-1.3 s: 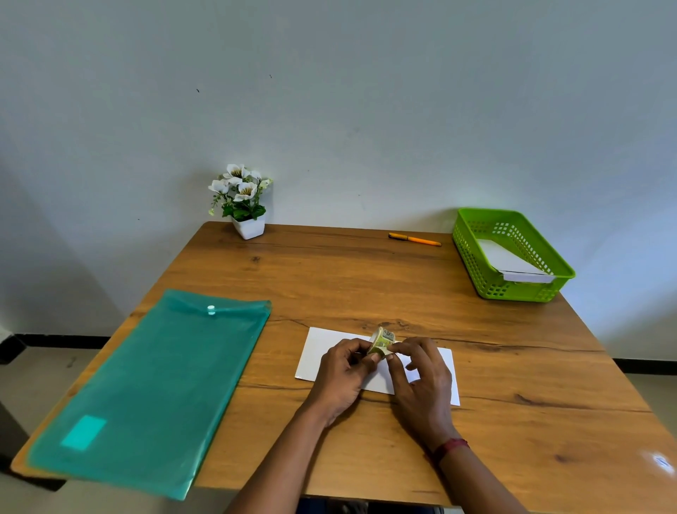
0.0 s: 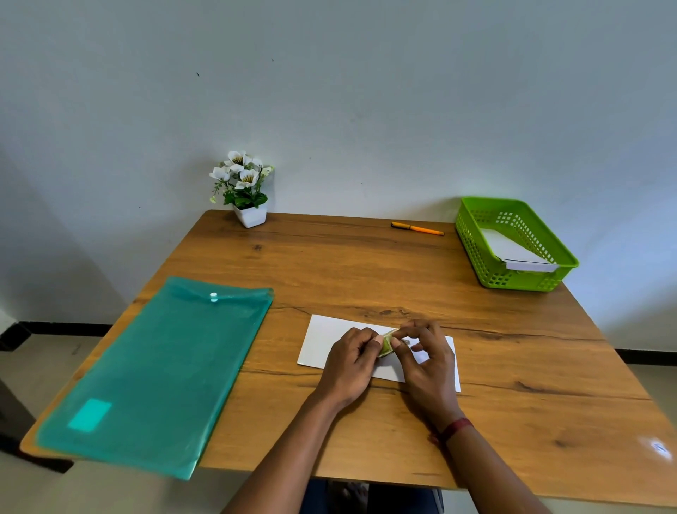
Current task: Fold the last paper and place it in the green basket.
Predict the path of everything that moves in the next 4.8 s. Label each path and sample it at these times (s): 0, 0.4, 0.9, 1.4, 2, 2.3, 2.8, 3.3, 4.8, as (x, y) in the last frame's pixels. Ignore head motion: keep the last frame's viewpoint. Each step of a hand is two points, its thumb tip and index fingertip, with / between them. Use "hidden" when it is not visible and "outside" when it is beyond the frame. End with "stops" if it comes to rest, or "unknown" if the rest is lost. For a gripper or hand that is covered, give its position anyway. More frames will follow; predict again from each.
small roll of green stamps: (386, 343) (382, 333) (325, 281) (290, 262) stops
small yellowish stamp: hidden (408, 333) (399, 336) (388, 340) (400, 337) (411, 335) (435, 336) (448, 345) (445, 343)
left hand: (378, 337)/(382, 348) (372, 328)/(378, 337) (319, 281)/(322, 283) (286, 269)/(282, 257) (298, 270)/(291, 248) (367, 308)/(367, 293) (414, 350)/(416, 341) (437, 363)/(438, 349) (435, 366)/(439, 344)
right hand: (397, 341)/(394, 336) (410, 333)/(411, 330) (401, 339)/(397, 332) (391, 351)/(395, 344) (410, 341)/(406, 333) (421, 335)/(417, 327) (447, 334)/(441, 327) (455, 339)/(447, 335) (457, 335)/(450, 332)

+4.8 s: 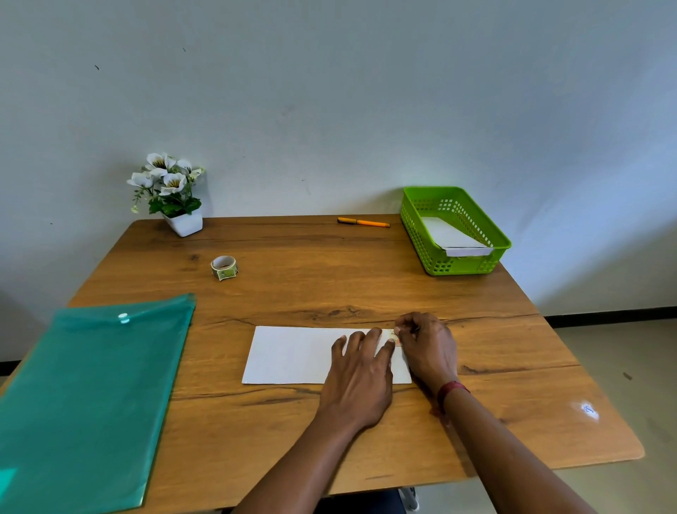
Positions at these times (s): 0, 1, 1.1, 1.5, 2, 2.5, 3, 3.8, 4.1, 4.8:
white envelope: (328, 355) (328, 355) (328, 355) (328, 355) (328, 355) (332, 357) (318, 348) (338, 336) (373, 311) (456, 223)
small yellowish stamp: (394, 337) (396, 337) (396, 337) (392, 336) (396, 335) (397, 339) (358, 298) (327, 277) (356, 244) (426, 168)
left hand: (385, 363)/(388, 340) (386, 366)/(390, 346) (386, 367)/(390, 345) (386, 366)/(391, 341) (384, 363)/(390, 346) (299, 330)/(299, 304) (291, 336)/(277, 328) (316, 333)/(315, 353) (359, 321)/(349, 322) (449, 271)/(433, 250)
right hand: (405, 328)/(399, 325) (411, 352)/(405, 356) (411, 352)/(406, 356) (408, 348)/(397, 331) (410, 355)/(403, 345) (355, 388)/(348, 373) (314, 379)/(318, 368) (371, 360)/(361, 367) (399, 344)/(394, 347) (501, 237)/(492, 247)

